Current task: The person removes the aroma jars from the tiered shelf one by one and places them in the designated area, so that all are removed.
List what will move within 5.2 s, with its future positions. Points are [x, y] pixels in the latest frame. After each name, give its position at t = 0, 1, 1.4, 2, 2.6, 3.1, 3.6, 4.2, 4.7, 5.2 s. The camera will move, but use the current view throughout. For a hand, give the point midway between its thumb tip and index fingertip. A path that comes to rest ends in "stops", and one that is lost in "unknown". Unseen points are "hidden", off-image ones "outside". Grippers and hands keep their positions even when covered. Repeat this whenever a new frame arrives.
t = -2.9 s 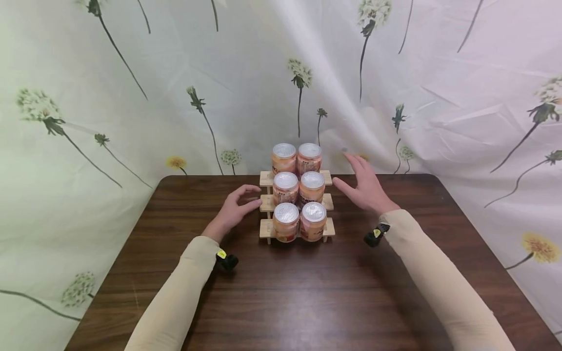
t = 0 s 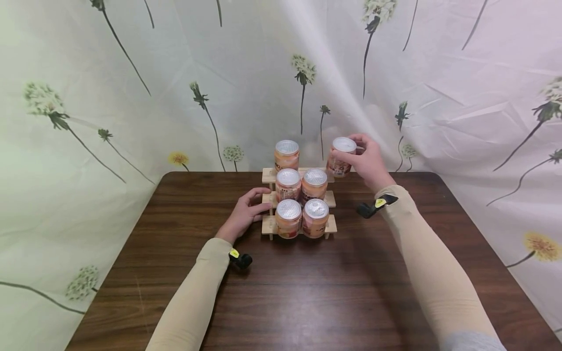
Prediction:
pink aroma jar with silver lid: [341, 156] [352, 170] [348, 181] [347, 189] stops
right hand: [328, 146] [339, 160] [335, 173] [334, 182] [334, 184] [336, 177] [323, 155] [289, 149] [274, 149] [276, 149]

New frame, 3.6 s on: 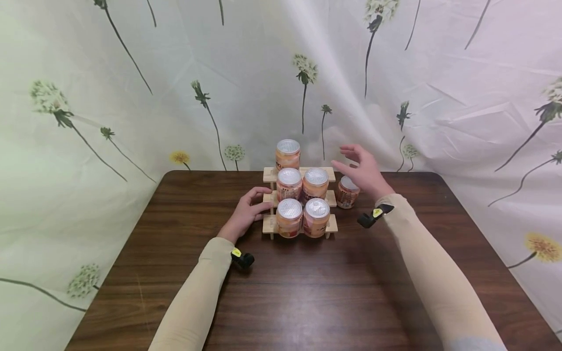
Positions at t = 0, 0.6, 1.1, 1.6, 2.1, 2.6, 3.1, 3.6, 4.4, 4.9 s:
orange aroma jar with silver lid: [288, 153] [288, 153] [289, 153] [291, 152] [319, 146] [354, 154] [377, 164] [378, 180] [373, 192] [376, 188]
right hand: [324, 155] [290, 148] [276, 149] [278, 149] [306, 138] [341, 144] [366, 155] [368, 173] [362, 184] [361, 169]

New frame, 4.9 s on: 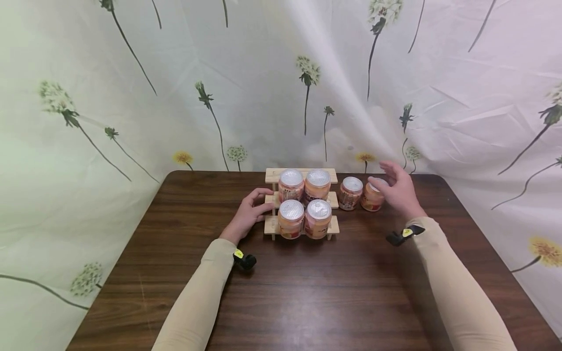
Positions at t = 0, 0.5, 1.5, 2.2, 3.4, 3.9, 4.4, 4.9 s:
orange aroma jar with silver lid: [318, 184] [318, 184] [319, 184] [329, 180] [361, 196] [358, 209] [357, 217] [357, 216]
right hand: [363, 171] [319, 174] [304, 180] [316, 171] [347, 188] [344, 202] [341, 209] [344, 209]

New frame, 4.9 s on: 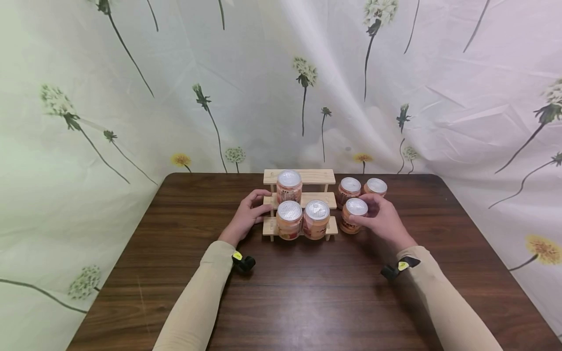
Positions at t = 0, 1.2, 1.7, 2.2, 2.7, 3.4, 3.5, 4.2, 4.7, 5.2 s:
pink aroma jar with silver lid: [289, 186] [289, 186] [289, 186] [289, 186] [289, 186] [290, 185] [291, 185] [294, 182] [306, 176] [329, 176]
right hand: [342, 209] [340, 189] [316, 181] [296, 177] [281, 181] [273, 182] [273, 182] [279, 178] [291, 168] [314, 167]

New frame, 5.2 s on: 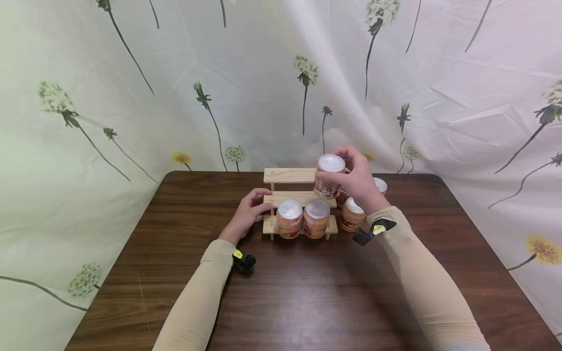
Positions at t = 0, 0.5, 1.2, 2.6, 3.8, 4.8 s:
pink aroma jar with silver lid: [329, 175] [351, 182] [376, 190] [384, 215] stops
right hand: [314, 166] [335, 171] [362, 179] [371, 206] [367, 206] [373, 188]

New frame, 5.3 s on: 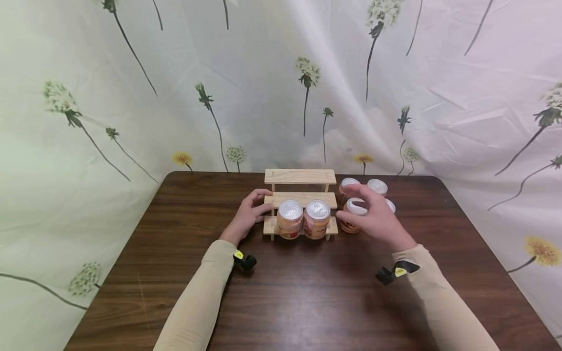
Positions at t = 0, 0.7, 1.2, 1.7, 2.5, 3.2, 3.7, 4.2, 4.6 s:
pink and orange aroma jar with silver lid: [317, 219] [317, 219] [317, 219] [318, 221] [334, 231] [348, 242] [354, 245] stops
right hand: [329, 200] [302, 212] [301, 211] [303, 213] [320, 224] [333, 235] [340, 238] [344, 234] [348, 234]

